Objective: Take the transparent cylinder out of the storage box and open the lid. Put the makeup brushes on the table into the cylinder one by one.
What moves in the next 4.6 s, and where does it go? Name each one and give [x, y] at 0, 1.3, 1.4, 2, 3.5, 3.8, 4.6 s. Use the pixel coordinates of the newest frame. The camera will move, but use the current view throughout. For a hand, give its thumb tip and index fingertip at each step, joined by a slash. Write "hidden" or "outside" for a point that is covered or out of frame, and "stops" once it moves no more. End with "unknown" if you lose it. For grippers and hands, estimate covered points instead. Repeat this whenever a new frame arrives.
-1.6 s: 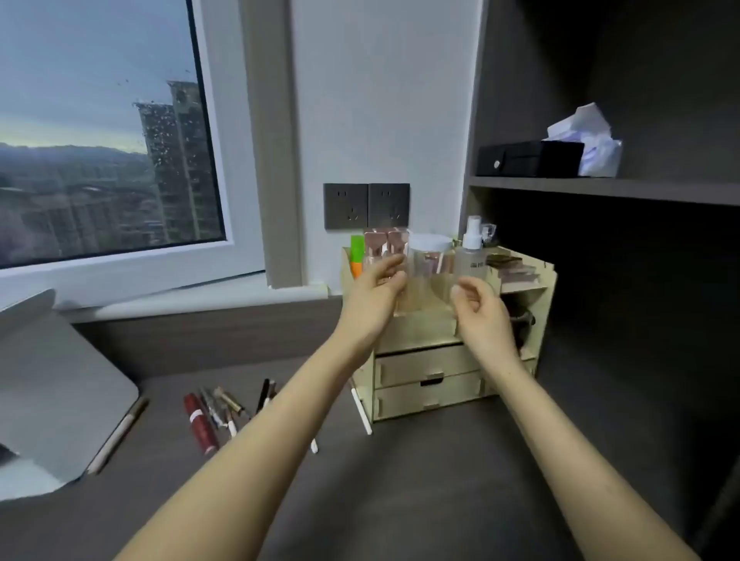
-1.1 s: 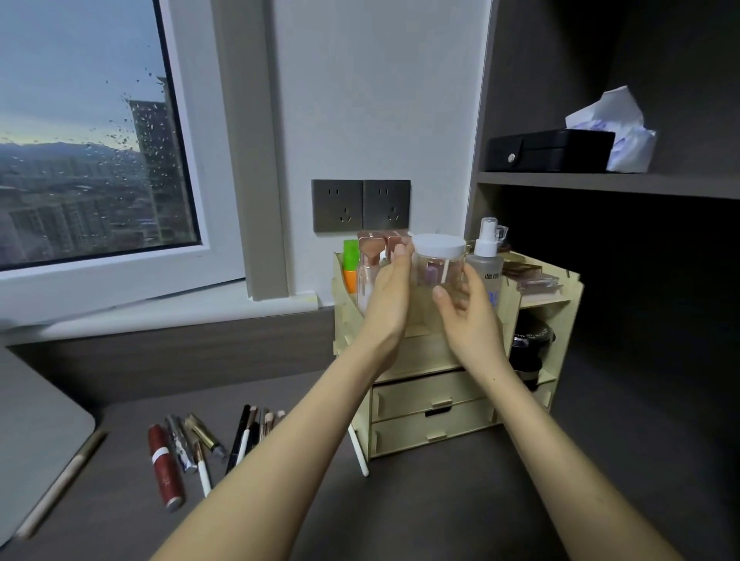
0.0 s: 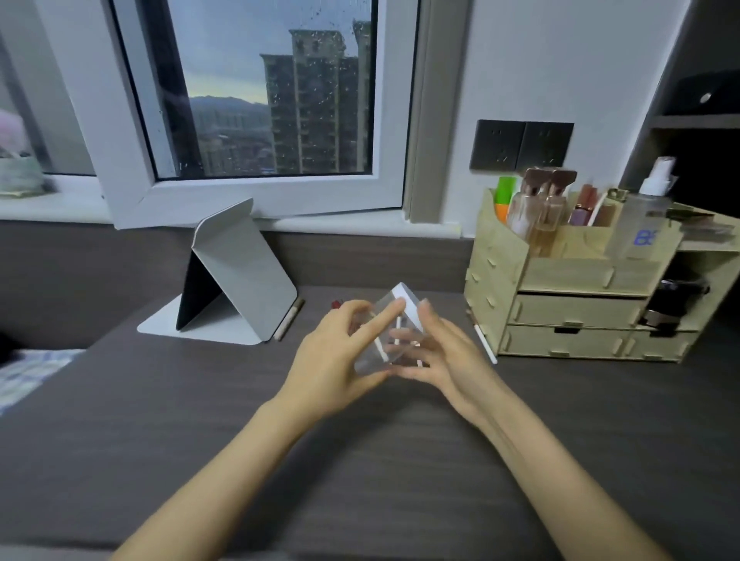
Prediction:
transparent plastic cylinder: [382, 335] [315, 330] [314, 325] [326, 314] [330, 323] [334, 324] [329, 321]
white round lid: [409, 305] [453, 359] [455, 373] [422, 358] stops
white makeup brush: [432, 332] [432, 332] [432, 332] [436, 342] [324, 344] [327, 345] hidden
white makeup brush: [481, 337] [481, 337] [481, 337] hidden [465, 314] [453, 314] [324, 335]
left hand: [399, 370]/[402, 295] [338, 330]/[301, 271] [336, 325]/[297, 272] [351, 344]/[312, 281] [335, 345]/[314, 292] stops
right hand: [415, 302]/[395, 316] [451, 374]/[462, 351] [456, 389]/[473, 373] [425, 314]/[442, 327] [481, 335]/[474, 328] [460, 327]/[459, 329] [365, 301]/[347, 310]

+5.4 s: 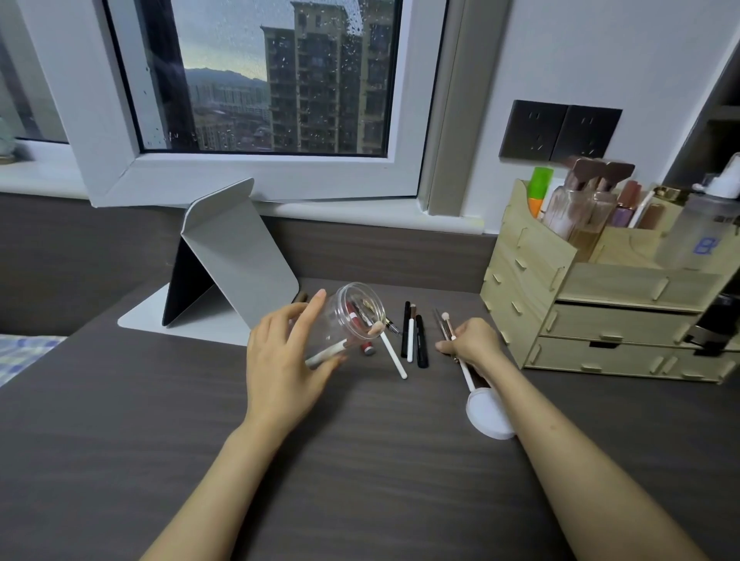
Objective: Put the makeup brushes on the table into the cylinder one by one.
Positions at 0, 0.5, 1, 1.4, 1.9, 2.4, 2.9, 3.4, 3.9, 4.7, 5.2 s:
transparent plastic cylinder: [341, 324] [347, 328] [343, 329] [326, 315] [330, 318] [339, 330] [335, 323] [338, 322] [344, 328] [306, 306] [305, 307]
white makeup brush: [459, 356] [478, 277] [350, 349] hidden hidden hidden hidden hidden hidden hidden hidden
white makeup brush: [391, 352] [391, 352] [386, 341] [383, 334] [427, 279] [359, 342] hidden hidden hidden hidden hidden
gold makeup pen with clear cap: [380, 318] [380, 318] [380, 318] [380, 318] [380, 318] [380, 318] [380, 318] [380, 318] [376, 313] [372, 308] [400, 279]
left hand: [344, 350]/[320, 290] [347, 355]/[327, 293] [343, 354]/[328, 295] [329, 344]/[302, 284] [331, 345]/[306, 286] [343, 346]/[322, 291] [332, 344]/[314, 287] [332, 345]/[314, 288] [343, 348]/[324, 292] [318, 340]/[277, 279] [314, 340]/[275, 279]
right hand: [436, 345]/[460, 346] [483, 261]/[478, 268] [375, 318]/[363, 330] [386, 338]/[392, 327] [430, 281]/[427, 270] [364, 332]/[359, 326] [414, 329]/[414, 337] [421, 326]/[423, 333] [385, 306]/[386, 307] [379, 311]/[381, 313] [396, 297]/[393, 302]

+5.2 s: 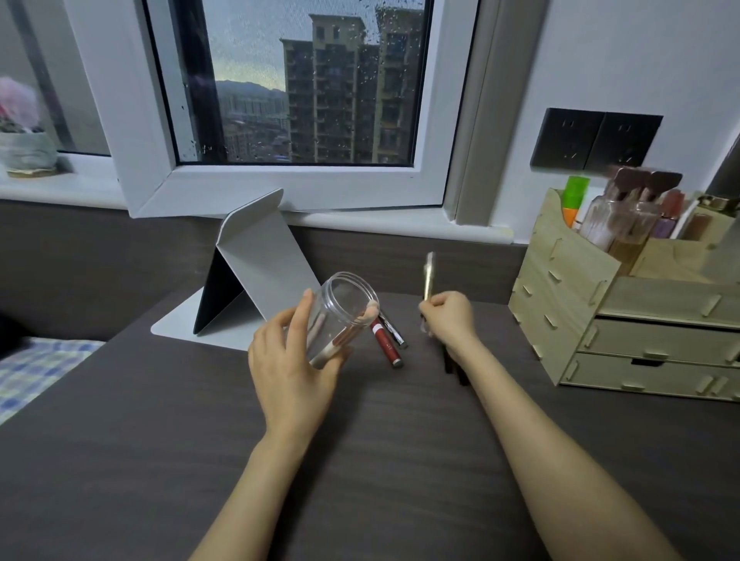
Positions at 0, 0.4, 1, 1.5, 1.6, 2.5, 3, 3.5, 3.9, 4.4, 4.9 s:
transparent plastic cylinder: [336, 319] [369, 341] [378, 348] [375, 343] stops
gold makeup pen with clear cap: [428, 289] [436, 302] [372, 366] [359, 361] [360, 361] hidden hidden hidden hidden hidden hidden
thin silver makeup tool: hidden hidden hidden [473, 335] [475, 336] [373, 357] hidden hidden hidden hidden hidden
thick black makeup pen: [461, 372] [461, 372] [461, 372] [461, 372] [461, 372] [468, 364] [470, 361] [430, 331] [374, 354] [365, 346] [366, 349]
thin black makeup pencil: [447, 361] [447, 361] [447, 361] [447, 361] [447, 361] [447, 361] [447, 361] [447, 361] [447, 361] [447, 361] [500, 299]
left hand: [344, 352]/[309, 291] [376, 357]/[352, 301] [379, 372]/[369, 310] [369, 366]/[353, 306] [370, 366]/[354, 305] [364, 368]/[355, 307] [366, 360]/[348, 302] [370, 366]/[357, 309] [369, 372]/[362, 311] [369, 362]/[350, 305] [369, 363]/[351, 306]
right hand: [425, 308]/[421, 314] [410, 309]/[409, 313] [420, 337]/[414, 329] [475, 342]/[487, 340] [486, 344]/[488, 344] [430, 314]/[400, 332] [463, 351]/[470, 355] [437, 315]/[445, 290] [425, 326]/[400, 333] [429, 330]/[454, 327] [483, 295]/[533, 247]

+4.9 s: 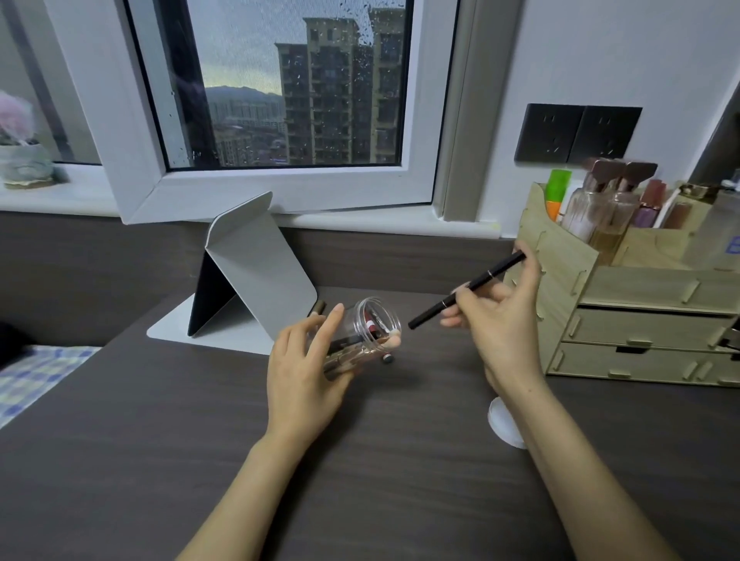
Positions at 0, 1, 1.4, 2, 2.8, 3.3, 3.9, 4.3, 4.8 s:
transparent plastic cylinder: [358, 337] [323, 321] [320, 319] [359, 347] [296, 315] [331, 326] [319, 319] [220, 310] [253, 313]
thin black makeup pencil: [467, 289] [331, 319] [324, 319] hidden hidden hidden hidden hidden hidden
silver cosmetic tube: hidden [375, 315] [406, 307] [391, 336] hidden hidden hidden hidden hidden
red cosmetic tube: [376, 335] [376, 335] [376, 335] [376, 335] [362, 328] [367, 272] [295, 332] [191, 324] [213, 321]
beige makeup pen: [317, 309] [317, 309] [317, 309] [317, 309] [317, 309] [317, 309] [317, 309] [317, 309] [326, 322]
left hand: [356, 358]/[337, 303] [329, 353]/[295, 295] [325, 351]/[291, 293] [363, 372]/[348, 309] [322, 340]/[263, 289] [333, 355]/[303, 295] [329, 351]/[286, 291] [262, 324]/[183, 296] [285, 330]/[214, 293]
right hand: [463, 288]/[511, 240] [382, 314]/[392, 318] [406, 312]/[402, 315] [386, 330]/[381, 337] [368, 329]/[378, 337] [361, 270]/[368, 275] [379, 271]/[361, 289] [312, 315]/[325, 328] [338, 321]/[340, 331]

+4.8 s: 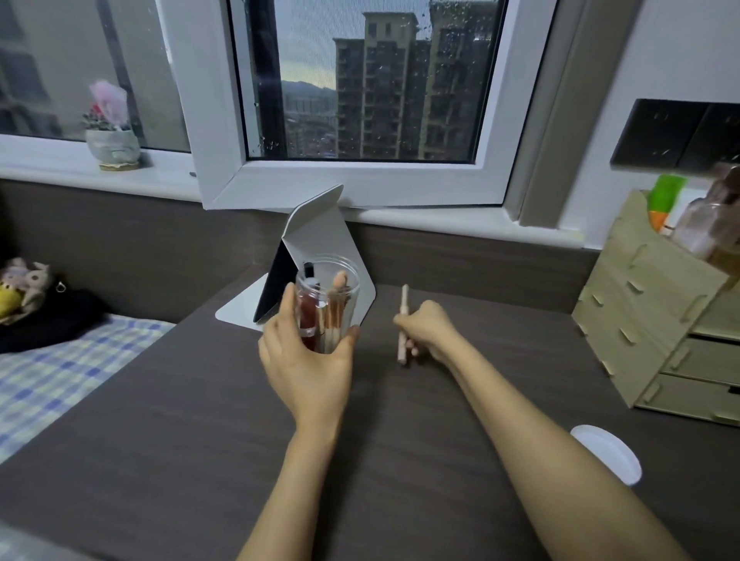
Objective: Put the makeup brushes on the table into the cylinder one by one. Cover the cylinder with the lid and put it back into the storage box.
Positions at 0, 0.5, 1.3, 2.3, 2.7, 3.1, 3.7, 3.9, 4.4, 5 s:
transparent plastic cylinder: [326, 308] [452, 363] [447, 358] [518, 432] [548, 466] [520, 421] [559, 419] [631, 343] outside outside
white round lid: [608, 453] [608, 453] [608, 453] [597, 344] [634, 363] [611, 370] [649, 356] [725, 258] outside outside
red cosmetic tube: [308, 316] [463, 377] [462, 379] [613, 467] hidden hidden hidden hidden hidden hidden
beige makeup pen: [404, 325] [591, 339] hidden hidden hidden hidden hidden hidden hidden hidden
left hand: [356, 328]/[292, 284] [443, 386]/[439, 319] [460, 398]/[428, 316] [556, 459]/[524, 357] [563, 467]/[564, 397] [567, 463]/[558, 357] [612, 466]/[599, 343] [684, 372]/[651, 258] outside outside
right hand: [401, 322]/[403, 332] [523, 332]/[536, 329] [543, 450]/[567, 396] [595, 362]/[610, 358] [663, 388]/[612, 351] [557, 353]/[558, 305] [597, 342]/[578, 304] [661, 337]/[672, 276] outside outside

